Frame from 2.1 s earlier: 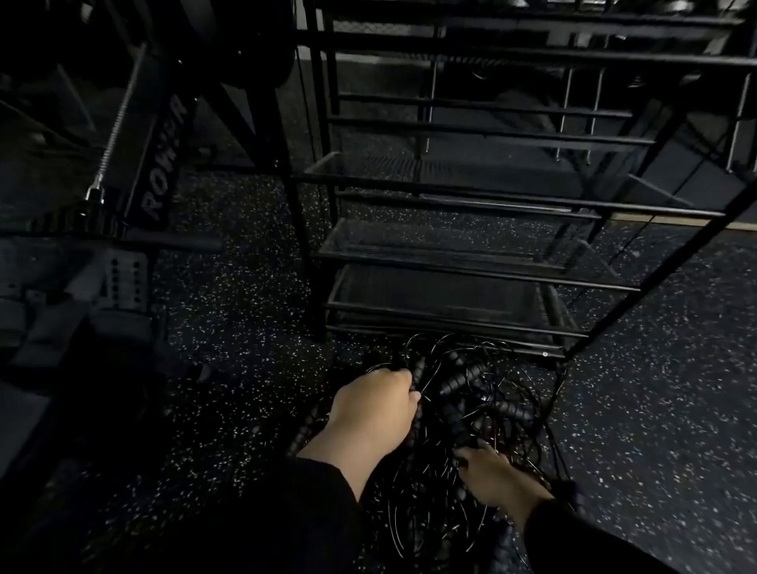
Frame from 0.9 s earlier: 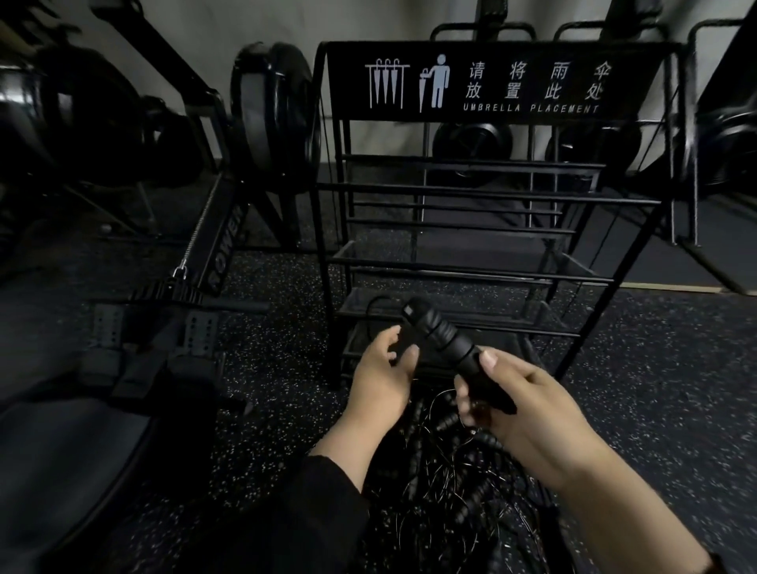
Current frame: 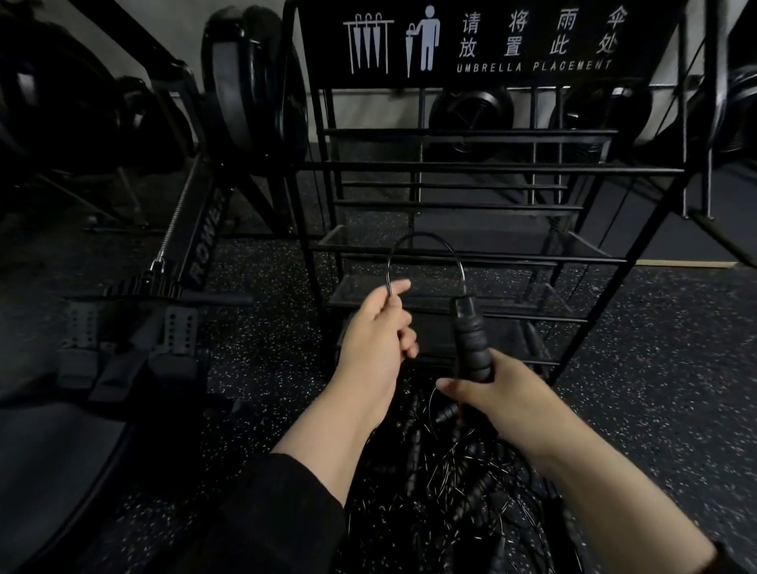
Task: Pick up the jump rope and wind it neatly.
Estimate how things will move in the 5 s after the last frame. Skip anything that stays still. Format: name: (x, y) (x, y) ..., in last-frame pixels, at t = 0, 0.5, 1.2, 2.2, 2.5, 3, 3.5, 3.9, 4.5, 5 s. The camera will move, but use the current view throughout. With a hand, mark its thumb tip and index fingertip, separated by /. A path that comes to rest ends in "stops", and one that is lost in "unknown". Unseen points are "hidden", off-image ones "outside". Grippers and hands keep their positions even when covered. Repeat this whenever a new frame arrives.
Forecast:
black jump rope with ribbed foam handles: (470, 337) (496, 307) (455, 327) (508, 306) (452, 323) (475, 326) (481, 309) (507, 296) (438, 327) (469, 299)
left hand: (392, 299)/(412, 285) (436, 369)/(455, 362) (401, 283)/(429, 272) (412, 317)/(420, 337) (399, 288)/(421, 296) (342, 265)/(362, 253) (394, 314)/(409, 334) (453, 366)/(463, 368) (375, 278)/(393, 288) (416, 360)/(434, 365)
right hand: (434, 385)/(447, 375) (457, 328)/(463, 329) (427, 370)/(426, 361) (462, 326)/(465, 315) (425, 362)/(422, 345) (461, 365)/(470, 361) (451, 341)/(454, 342) (463, 317)/(475, 309) (418, 377)/(423, 363) (438, 334)/(440, 328)

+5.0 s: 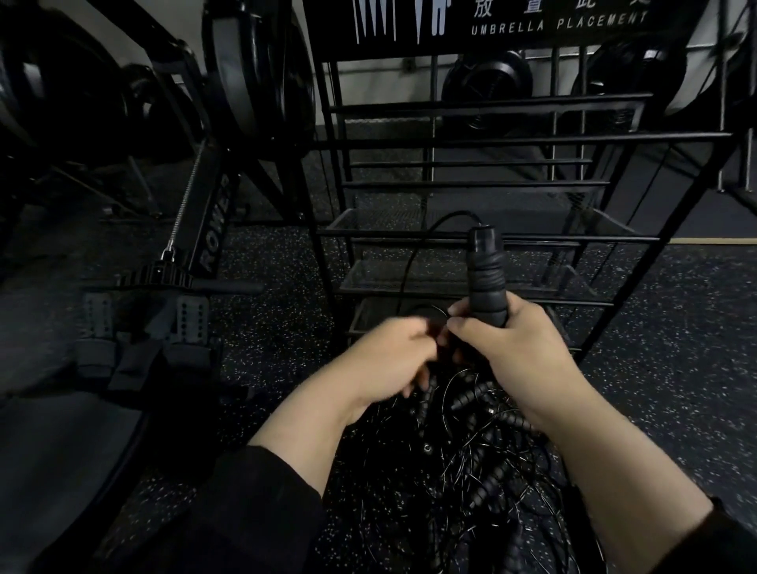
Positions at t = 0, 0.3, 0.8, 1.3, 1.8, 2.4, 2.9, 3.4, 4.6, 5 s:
black jump rope with ribbed foam handles: (486, 284) (515, 271) (456, 316) (509, 267) (450, 325) (511, 277) (455, 321) (438, 359) (463, 337) (481, 330)
left hand: (429, 349)/(449, 354) (439, 333)/(448, 352) (382, 252)/(411, 257) (448, 369)/(452, 379) (403, 271)/(428, 282) (470, 376)/(466, 350) (408, 281)/(410, 298) (411, 291)/(417, 312) (403, 262)/(412, 280) (403, 250)/(437, 273)
right hand: (452, 322)/(454, 315) (471, 305)/(474, 297) (438, 361)/(442, 350) (467, 300)/(471, 292) (429, 368)/(434, 357) (476, 302)/(483, 291) (474, 305)/(472, 311) (435, 339)/(421, 333) (483, 316)/(420, 334) (514, 312)/(441, 326)

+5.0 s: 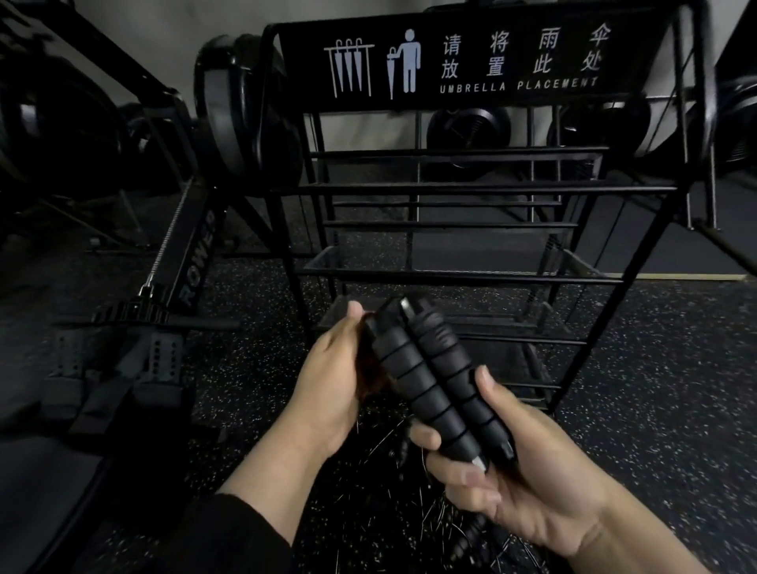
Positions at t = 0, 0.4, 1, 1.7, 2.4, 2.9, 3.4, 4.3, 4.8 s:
black jump rope with ribbed foam handles: (435, 381) (443, 375) (440, 431) (410, 450) (436, 371) (456, 356) (431, 358) (411, 479) (413, 455)
left hand: (360, 300)/(397, 321) (400, 365)/(409, 385) (414, 424)/(404, 424) (420, 398)/(405, 401) (399, 381)/(383, 315) (385, 336)/(410, 334) (403, 385)/(411, 389) (428, 452)/(416, 437) (408, 415)/(415, 416)
right hand: (463, 366)/(396, 377) (458, 380)/(426, 376) (425, 445)/(418, 416) (448, 478)/(404, 435) (460, 394)/(440, 364) (486, 350)/(430, 349) (431, 388)/(424, 355) (438, 512)/(398, 467) (444, 495)/(408, 437)

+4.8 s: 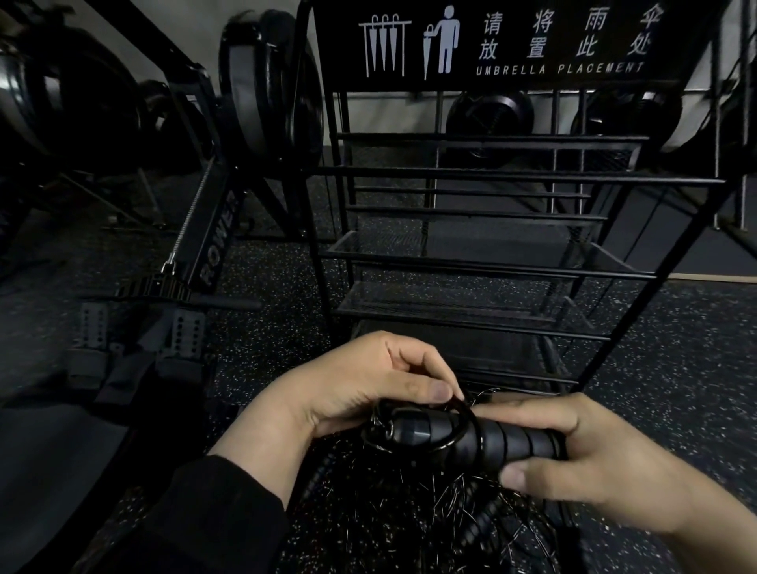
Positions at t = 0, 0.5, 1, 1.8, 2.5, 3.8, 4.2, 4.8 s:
black jump rope with ribbed foam handles: (459, 437) (451, 431) (496, 353) (467, 455) (497, 354) (456, 473) (455, 472) (491, 338)
left hand: (453, 398)/(461, 398) (472, 398)/(462, 407) (442, 376)/(439, 397) (461, 406)/(451, 401) (452, 350)/(461, 377) (470, 451)/(456, 431) (482, 411)/(458, 417) (457, 354)/(471, 371)
right hand: (492, 477)/(453, 419) (479, 469)/(435, 388) (508, 371)/(505, 326) (496, 496)/(449, 415) (566, 410)/(537, 383) (481, 504)/(465, 470) (514, 512)/(488, 465) (531, 392)/(548, 341)

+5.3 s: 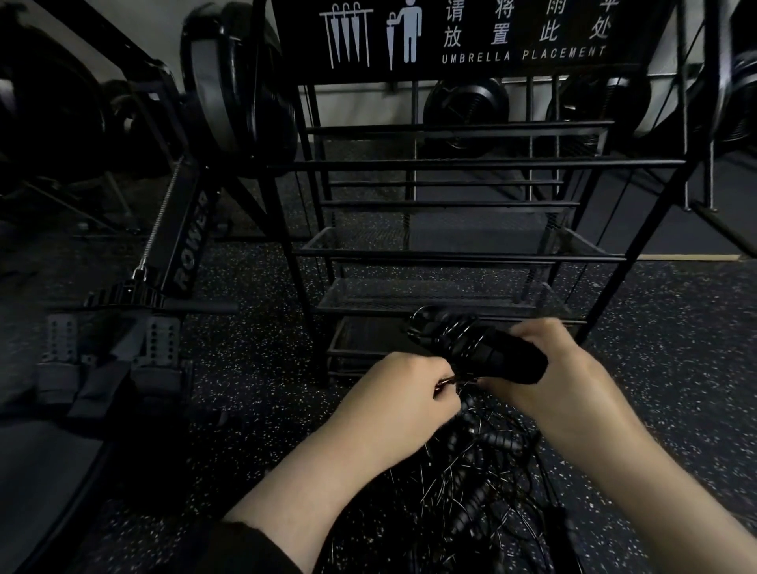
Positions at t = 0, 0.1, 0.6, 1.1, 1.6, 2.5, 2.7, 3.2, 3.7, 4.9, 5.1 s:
black jump rope with ribbed foam handles: (473, 347) (467, 350) (435, 459) (402, 455) (477, 318) (464, 328) (465, 323) (445, 340) (460, 330) (446, 334) (452, 337)
left hand: (453, 384)/(448, 397) (449, 386)/(450, 390) (450, 450)/(434, 412) (476, 389)/(447, 392) (434, 346)/(440, 366) (466, 347)/(448, 346) (466, 345)/(459, 363) (467, 336)/(469, 362) (477, 343)/(482, 374) (454, 331)/(437, 358) (452, 330)/(443, 363)
right hand: (476, 377)/(509, 331) (478, 386)/(499, 344) (452, 504)/(437, 421) (474, 511)/(474, 411) (497, 366)/(512, 293) (455, 382)/(457, 339) (457, 374)/(471, 330) (444, 381)/(452, 325) (458, 374)/(477, 312) (468, 360)/(463, 305) (466, 356)/(479, 294)

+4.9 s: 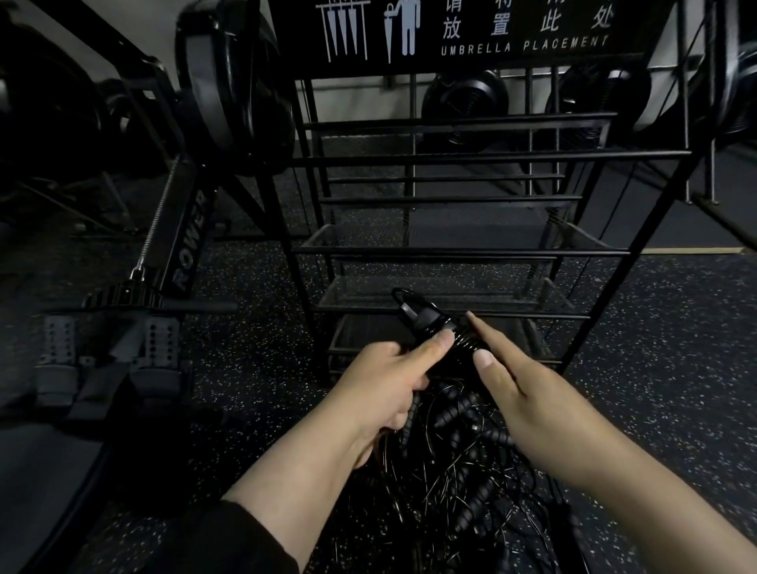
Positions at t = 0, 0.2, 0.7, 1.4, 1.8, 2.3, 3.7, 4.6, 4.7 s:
black jump rope with ribbed foam handles: (450, 331) (456, 334) (480, 343) (473, 332) (481, 326) (473, 345) (431, 446) (475, 324) (480, 324)
left hand: (459, 329)/(441, 355) (456, 327)/(447, 361) (478, 365)/(479, 359) (452, 349)/(444, 376) (435, 363)/(450, 359) (448, 349)/(438, 379) (444, 399)/(423, 399) (434, 311)/(447, 290) (449, 330)/(431, 275)
right hand: (473, 358)/(466, 302) (471, 354)/(483, 291) (477, 386)/(469, 358) (467, 367)/(480, 298) (487, 347)/(499, 292) (465, 390)/(491, 308) (486, 507)/(430, 419) (496, 352)/(474, 303) (503, 355)/(470, 317)

